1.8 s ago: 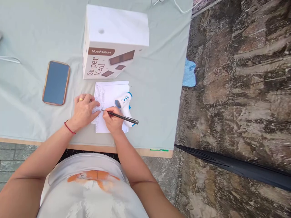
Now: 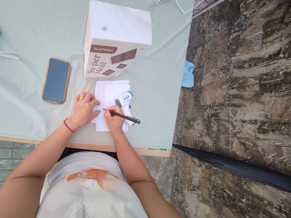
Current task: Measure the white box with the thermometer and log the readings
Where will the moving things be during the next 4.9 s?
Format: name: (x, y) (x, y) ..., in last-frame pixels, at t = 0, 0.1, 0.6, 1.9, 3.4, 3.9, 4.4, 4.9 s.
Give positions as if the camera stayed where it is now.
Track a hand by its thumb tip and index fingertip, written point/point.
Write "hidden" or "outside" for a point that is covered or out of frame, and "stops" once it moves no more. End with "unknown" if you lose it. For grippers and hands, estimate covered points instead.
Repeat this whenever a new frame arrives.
white NutriMotion Super Meal box: (115, 42) (115, 42) (115, 42) (107, 40) (108, 42) (112, 43) (116, 48) (116, 48)
white and blue infrared thermometer: (125, 105) (125, 105) (125, 105) (122, 96) (130, 93) (126, 98) (126, 105) (126, 105)
black pen: (122, 116) (122, 116) (122, 116) (103, 123) (103, 123) (103, 123) (103, 124) (131, 117)
left hand: (98, 110)/(98, 106) (97, 110)/(98, 105) (98, 110)/(99, 105) (91, 66)/(80, 45) (96, 70)/(89, 55) (96, 74)/(85, 50) unknown
right hand: (107, 110)/(106, 112) (107, 110)/(107, 112) (108, 110)/(108, 112) (116, 105)/(119, 98) (120, 99)/(117, 101) (118, 106)/(122, 99) (109, 114)/(100, 115) (112, 111)/(111, 112)

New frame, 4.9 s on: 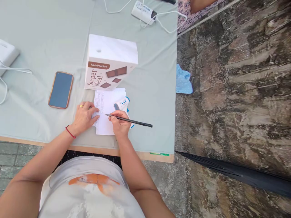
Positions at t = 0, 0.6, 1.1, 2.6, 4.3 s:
black pen: (129, 121) (118, 121) (118, 121) (122, 121) (111, 128)
left hand: (98, 115)/(98, 111) (99, 117)/(98, 113) (98, 116)/(98, 113) (98, 116)/(98, 113) (93, 77)/(91, 74)
right hand: (111, 116)/(111, 116) (104, 116)/(104, 117) (105, 117)/(104, 117) (107, 116)/(107, 118) unknown

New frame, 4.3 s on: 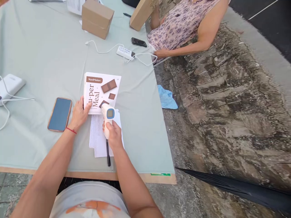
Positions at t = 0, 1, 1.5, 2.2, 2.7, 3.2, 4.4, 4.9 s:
white NutriMotion Super Meal box: (101, 92) (102, 91) (103, 90) (108, 94) stops
white and blue infrared thermometer: hidden (113, 121) (118, 122) (124, 129) stops
black pen: (108, 152) (108, 152) (108, 152) (106, 150) (118, 141) (115, 142) (117, 143) (119, 143)
left hand: (91, 102)/(89, 98) (97, 105)/(91, 98) (95, 107)/(87, 92) (90, 120)/(86, 117) (95, 137)/(95, 132) stops

